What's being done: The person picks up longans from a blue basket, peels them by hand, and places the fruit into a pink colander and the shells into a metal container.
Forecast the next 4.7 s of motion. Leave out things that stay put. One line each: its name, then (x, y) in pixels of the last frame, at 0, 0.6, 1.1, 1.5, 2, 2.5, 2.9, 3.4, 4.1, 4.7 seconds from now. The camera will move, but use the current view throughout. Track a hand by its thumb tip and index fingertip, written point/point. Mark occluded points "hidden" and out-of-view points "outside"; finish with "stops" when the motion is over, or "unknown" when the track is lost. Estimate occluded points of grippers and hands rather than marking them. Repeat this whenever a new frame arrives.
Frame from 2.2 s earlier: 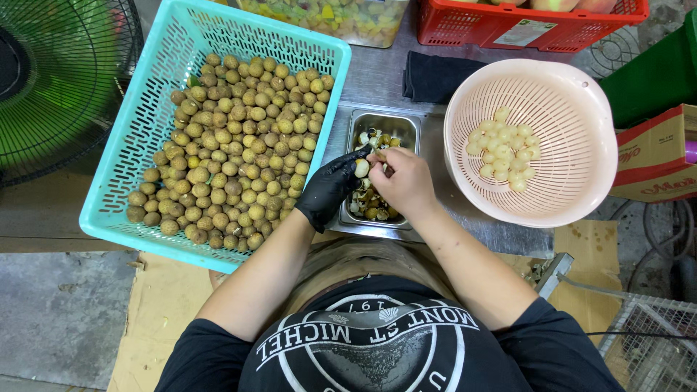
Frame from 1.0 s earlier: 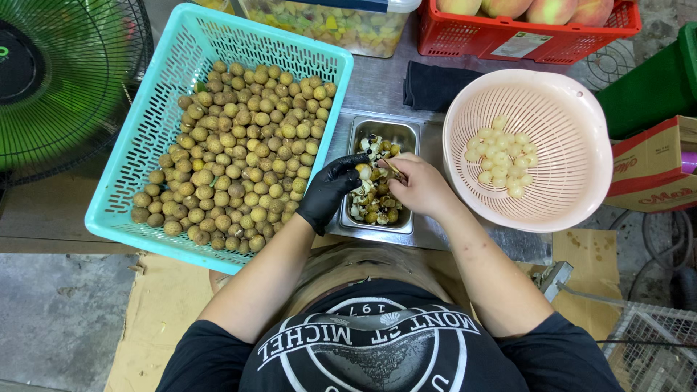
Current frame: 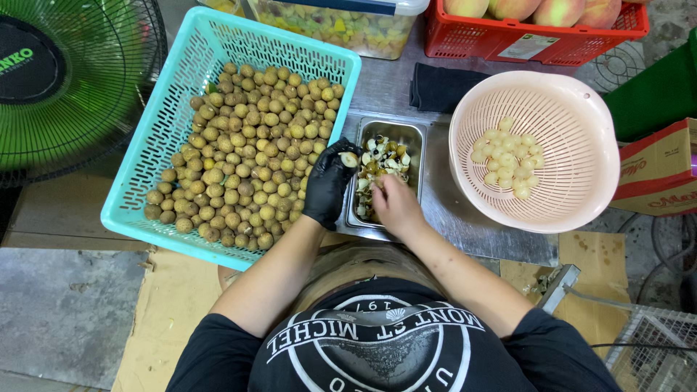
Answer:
small metal pitting knife: (377, 183) (382, 169) (379, 175) (395, 180) (532, 153) (487, 157) (487, 163) (488, 169) (435, 192) (383, 177)
longan: (348, 159) (369, 169) (371, 181) (385, 187) hidden hidden hidden hidden hidden hidden
left hand: (342, 157)/(342, 141) (363, 171)/(364, 156) (365, 189)/(367, 165) (365, 188)/(373, 163) (294, 158)/(285, 137) (287, 136)/(284, 121) (270, 138)/(269, 123) (169, 125)/(170, 102) (254, 160)/(255, 139) (329, 161)/(341, 136)
right hand: (375, 191)/(377, 189) (373, 181)/(375, 169) (371, 186)/(379, 186) (393, 188)/(389, 193) (506, 162)/(521, 165) (463, 177)/(479, 174) (482, 233)/(492, 227) (465, 178)/(479, 171) (421, 209)/(429, 197) (380, 186)/(364, 164)

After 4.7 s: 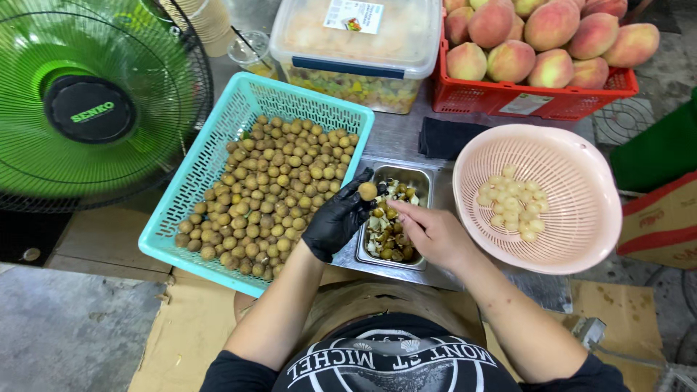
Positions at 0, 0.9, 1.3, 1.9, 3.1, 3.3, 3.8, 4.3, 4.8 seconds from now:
small metal pitting knife: (405, 211) (426, 221) (410, 203) (432, 224) (402, 207) (398, 207) (413, 202) (398, 209) (400, 211)
longan: (367, 191) (381, 203) (385, 213) (388, 210) (386, 204) (382, 202) (381, 200) (383, 203) (384, 211)
left hand: (357, 195)/(368, 174) (377, 203)/(387, 202) (380, 208)/(394, 211) (383, 214)/(387, 204) (388, 213)/(388, 195) (383, 208)/(385, 194) (379, 204)/(380, 188) (384, 210)/(385, 194) (379, 211)/(383, 204)
right hand: (403, 220)/(389, 199) (397, 220)/(383, 199) (407, 202)/(400, 192) (404, 223)/(390, 202) (399, 217)/(391, 200) (399, 216)/(393, 200) (406, 208)/(410, 184) (401, 215)/(400, 216) (396, 217)/(402, 218)

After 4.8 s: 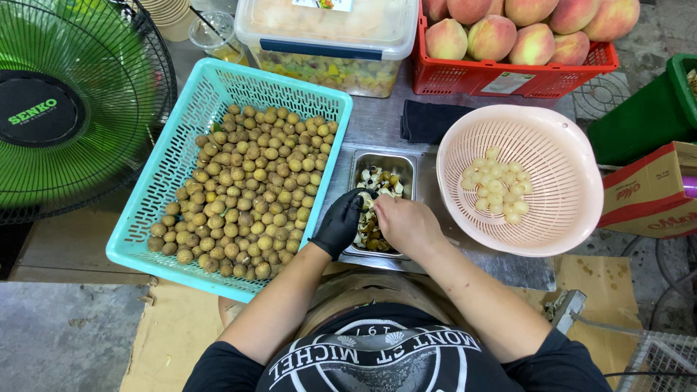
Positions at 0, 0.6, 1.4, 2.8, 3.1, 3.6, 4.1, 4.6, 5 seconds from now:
small metal pitting knife: (380, 200) (383, 208) (378, 209) (378, 206) (379, 203) (376, 202) (373, 199) (394, 205) hidden
longan: (366, 200) (368, 206) (366, 211) (370, 205) (370, 204) (367, 201) (367, 199) (362, 194) (469, 192)
left hand: (360, 201)/(364, 192) (361, 205)/(370, 201) (362, 196)/(365, 219) (369, 211)/(374, 193) (365, 207)/(373, 192) (364, 201)/(369, 190) (362, 198)/(369, 194) (357, 190)/(368, 180) (443, 178)/(446, 152)
right hand: (376, 207)/(383, 207) (381, 212)/(386, 211) (375, 212)/(374, 222) (380, 211)/(378, 221) (379, 208)/(376, 219) (379, 203)/(377, 209) (376, 205)/(378, 214) (383, 208)/(394, 217) (360, 243)/(365, 224)

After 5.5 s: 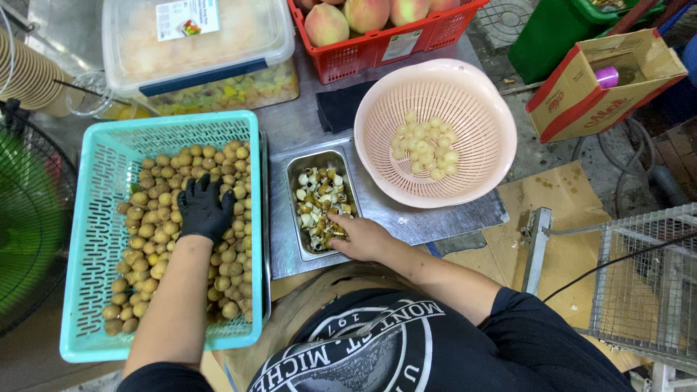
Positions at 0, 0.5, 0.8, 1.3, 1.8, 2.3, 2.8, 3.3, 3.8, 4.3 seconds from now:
small metal pitting knife: hidden hidden (336, 220) (330, 216) (339, 194) (334, 196) (317, 183) (296, 194) (336, 208) (342, 199)
longan: hidden hidden hidden (235, 178) (287, 195) (289, 194) (288, 197) (285, 191) (299, 209) (299, 209)
left hand: (231, 196)/(218, 181) (208, 259)/(212, 241) (233, 191)/(225, 176) (239, 186)/(239, 164) (278, 198)/(286, 184) (284, 197)/(292, 189) (281, 201)/(289, 184) (288, 202)/(281, 182) (283, 198)/(301, 203) (297, 212)/(299, 201)
right hand: (334, 246)/(331, 216) (340, 241)/(338, 216) (332, 230)/(327, 211) (331, 226)/(321, 215) (304, 206)/(275, 186) (304, 204)/(275, 191) (319, 193)/(310, 171) (303, 200)/(300, 200) (305, 216)/(316, 215) (316, 211)/(314, 208)

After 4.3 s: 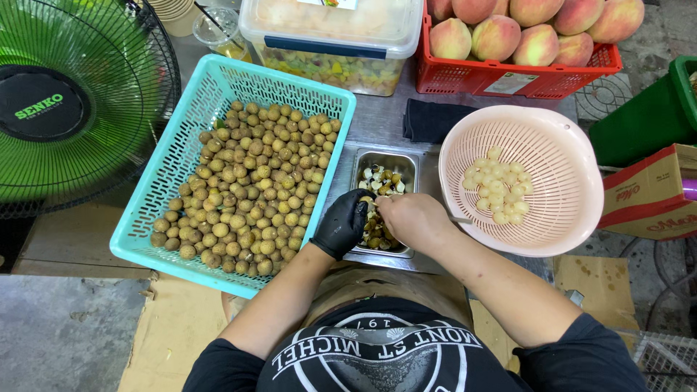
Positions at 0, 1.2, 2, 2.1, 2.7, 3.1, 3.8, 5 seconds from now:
small metal pitting knife: (416, 209) (392, 199) (385, 188) (383, 195) (374, 203) (379, 207) (468, 182) (381, 189)
longan: (367, 203) (364, 195) (360, 188) (354, 186) (374, 204) (379, 210) hidden hidden
left hand: (365, 205)/(369, 195) (360, 197)/(363, 189) (357, 191)/(361, 177) (350, 187)/(355, 173) (366, 201)/(368, 191) (375, 204)/(381, 196) (305, 191)/(308, 176) (339, 176)/(352, 161)
right hand: (387, 211)/(385, 207) (387, 207)/(390, 209) (381, 198)/(380, 197) (379, 205)/(379, 202) (373, 214)/(374, 195) (376, 218)/(381, 204) (460, 191)/(470, 162) (383, 201)/(368, 167)

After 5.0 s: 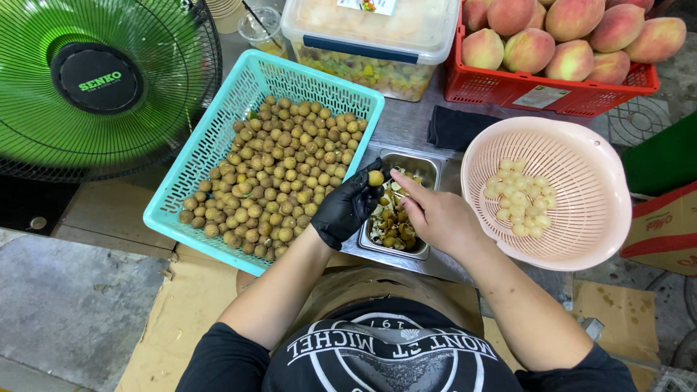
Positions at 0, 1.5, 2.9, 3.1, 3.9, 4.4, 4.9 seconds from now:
small metal pitting knife: (405, 191) (430, 208) (396, 194) (433, 212) (394, 207) (417, 216) (403, 193)
longan: (376, 177) (387, 188) (384, 191) (382, 201) (385, 205) (385, 201) (392, 195)
left hand: (364, 176)/(378, 163) (378, 187)/(387, 183) (382, 192)/(384, 179) (382, 203)/(385, 200) (381, 194)/(382, 209) (379, 185)/(390, 204) (390, 203)/(394, 189)
right hand: (406, 203)/(394, 169) (397, 201)/(385, 181) (395, 199)/(402, 199) (395, 206)/(404, 209) (395, 209)/(394, 210) (401, 204)/(395, 216) (399, 198)/(400, 190)

